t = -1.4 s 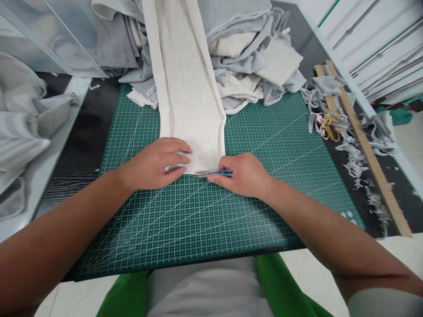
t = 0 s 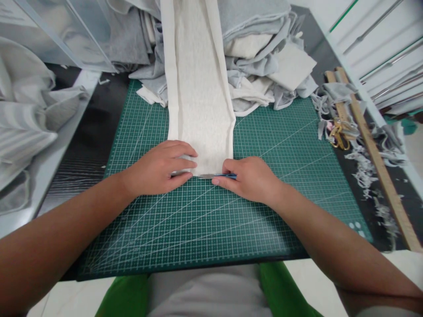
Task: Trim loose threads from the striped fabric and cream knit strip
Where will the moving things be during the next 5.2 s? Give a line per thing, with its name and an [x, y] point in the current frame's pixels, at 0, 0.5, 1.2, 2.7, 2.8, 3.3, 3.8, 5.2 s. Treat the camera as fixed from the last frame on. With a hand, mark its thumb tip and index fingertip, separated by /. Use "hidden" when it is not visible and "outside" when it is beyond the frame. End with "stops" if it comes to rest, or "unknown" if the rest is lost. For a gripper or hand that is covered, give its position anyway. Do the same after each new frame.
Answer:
blue-handled thread snips: [220, 176] [215, 175] [213, 172] [212, 168] [211, 168] [219, 169] [226, 167] [223, 168]
right hand: [213, 181]/[227, 177] [209, 176]/[226, 176] [207, 170]/[224, 177] [202, 168]/[220, 171] [202, 168]/[220, 171] [212, 169]/[229, 173] [218, 166]/[236, 173] [214, 168]/[231, 173]

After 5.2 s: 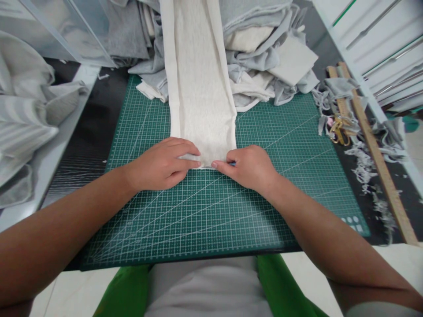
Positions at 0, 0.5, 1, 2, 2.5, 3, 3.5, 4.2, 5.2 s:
blue-handled thread snips: [223, 163] [221, 166] [225, 163] [218, 164] stops
right hand: [214, 163]/[231, 168] [211, 167]/[230, 170] [214, 165]/[233, 169] [205, 165]/[225, 169] [206, 164]/[224, 169] [203, 165]/[222, 168] [203, 164]/[222, 167] [204, 168]/[223, 169] [203, 168]/[223, 169]

